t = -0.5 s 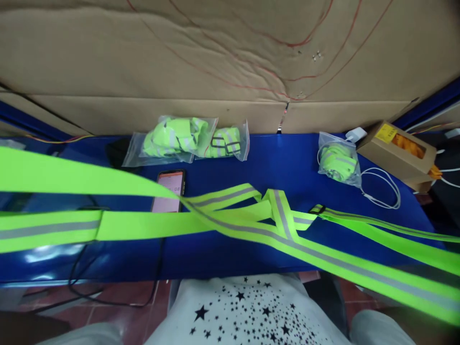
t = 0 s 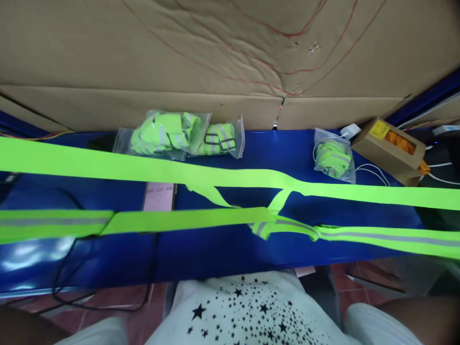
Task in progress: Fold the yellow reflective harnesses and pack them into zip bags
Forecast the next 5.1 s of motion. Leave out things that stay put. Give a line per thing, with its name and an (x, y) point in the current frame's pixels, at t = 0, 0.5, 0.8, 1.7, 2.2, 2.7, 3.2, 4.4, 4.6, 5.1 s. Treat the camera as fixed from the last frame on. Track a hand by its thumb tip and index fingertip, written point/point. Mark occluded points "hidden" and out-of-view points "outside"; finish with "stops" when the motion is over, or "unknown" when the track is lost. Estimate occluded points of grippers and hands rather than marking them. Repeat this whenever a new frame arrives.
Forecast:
yellow reflective harness: hidden (265, 204) (261, 207) (248, 216) (247, 213) (242, 214) (238, 204) (243, 192) stops

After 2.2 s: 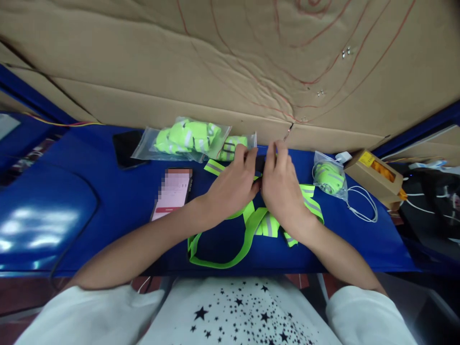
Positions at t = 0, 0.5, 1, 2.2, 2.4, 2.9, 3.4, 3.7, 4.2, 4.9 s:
yellow reflective harness: (257, 213) (256, 211) (260, 198) (265, 190) (266, 190) (262, 192) (261, 195) (265, 202) (262, 205) (267, 204)
left hand: (255, 179)/(260, 151) (250, 188)/(270, 149) (265, 174)/(267, 121) (271, 155)/(270, 153) (277, 172)/(272, 150) (278, 179)/(271, 166) (274, 178)/(271, 163) (281, 189)/(280, 174) (284, 197)/(280, 185) (288, 210)/(287, 193)
right hand: (274, 170)/(269, 139) (262, 185)/(261, 133) (272, 184)/(268, 152) (280, 158)/(279, 147) (274, 165)/(264, 152) (263, 162)/(246, 157) (266, 175)/(263, 137) (267, 183)/(251, 154) (265, 174)/(261, 168) (271, 165)/(267, 159)

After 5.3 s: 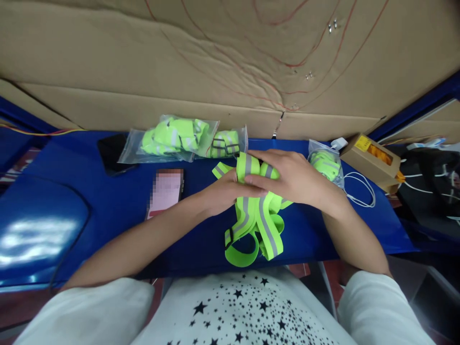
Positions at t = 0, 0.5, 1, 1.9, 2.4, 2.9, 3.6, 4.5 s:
yellow reflective harness: (257, 201) (263, 196) (261, 189) (258, 187) (251, 187) (273, 179) (253, 183) (335, 116)
left hand: (268, 195)/(263, 184) (273, 210)/(289, 203) (276, 210)/(278, 211) (270, 207)/(270, 225) (271, 202)/(284, 204) (275, 221)/(284, 226) (266, 200)/(281, 199) (257, 158)/(254, 161)
right hand: (245, 179)/(245, 153) (252, 175)/(248, 148) (260, 168)/(260, 171) (256, 159)/(254, 174) (243, 176)/(242, 158) (265, 151)/(263, 168) (243, 172)/(250, 156) (356, 87)/(356, 82)

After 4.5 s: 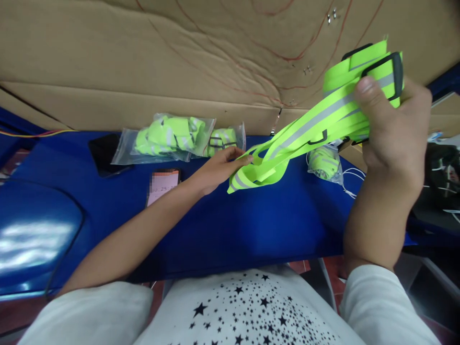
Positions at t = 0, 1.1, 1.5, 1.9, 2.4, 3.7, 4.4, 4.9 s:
yellow reflective harness: (334, 113) (338, 111) (330, 121) (272, 156) (263, 172) (266, 163) (270, 171) (260, 177)
left hand: (256, 158)/(252, 160) (254, 162)/(251, 158) (258, 187)/(258, 153) (269, 195)/(275, 154) (271, 203)/(274, 210) (261, 199)/(263, 194) (270, 219)/(280, 208) (264, 209)/(278, 197)
right hand: (357, 83)/(356, 78) (370, 75)/(360, 75) (354, 95)/(339, 90) (265, 178)/(257, 134) (270, 148)/(262, 141) (263, 140)/(263, 116) (265, 147)/(264, 155) (256, 148)/(259, 135)

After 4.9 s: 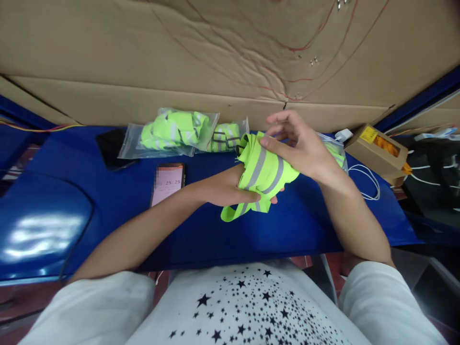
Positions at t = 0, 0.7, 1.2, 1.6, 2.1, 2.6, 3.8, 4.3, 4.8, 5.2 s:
yellow reflective harness: (264, 171) (257, 170) (268, 157) (267, 160) (265, 153) (253, 160) (257, 154) (267, 207) (254, 177) (252, 182)
left hand: (267, 203)/(281, 191) (274, 189)/(278, 173) (274, 166)/(273, 161) (273, 187)/(271, 175) (268, 164)/(260, 157) (273, 183)/(273, 163) (264, 181)/(258, 141) (265, 220)/(273, 204) (266, 184)/(261, 165) (263, 173)/(256, 150)
right hand: (260, 141)/(263, 128) (247, 161)/(247, 131) (256, 151)/(261, 114) (253, 153)/(253, 133) (254, 148)/(263, 109) (242, 163)/(238, 126) (257, 127)/(243, 146) (257, 178)/(256, 189) (271, 158)/(248, 164) (247, 191)/(245, 161)

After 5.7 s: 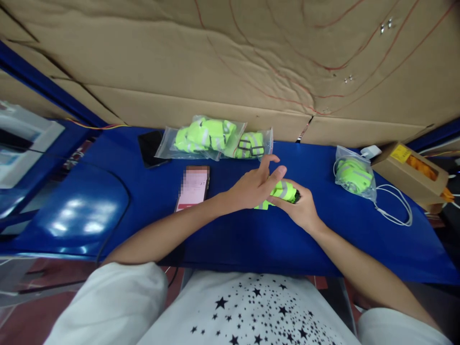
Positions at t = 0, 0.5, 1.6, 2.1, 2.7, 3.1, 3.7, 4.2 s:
yellow reflective harness: (277, 194) (303, 189) (322, 180) (309, 191) (308, 206) (306, 211) (286, 207) (275, 222)
clear zip bag: (180, 144) hidden (273, 182) (271, 184) (275, 204) (285, 212) (282, 209) (276, 212)
right hand: (267, 199)/(271, 184) (299, 195)/(304, 178) (324, 176)/(322, 171) (304, 193)/(307, 183) (304, 220)/(306, 196) (300, 220)/(312, 196) (307, 214)/(292, 217) (295, 208)/(291, 191)

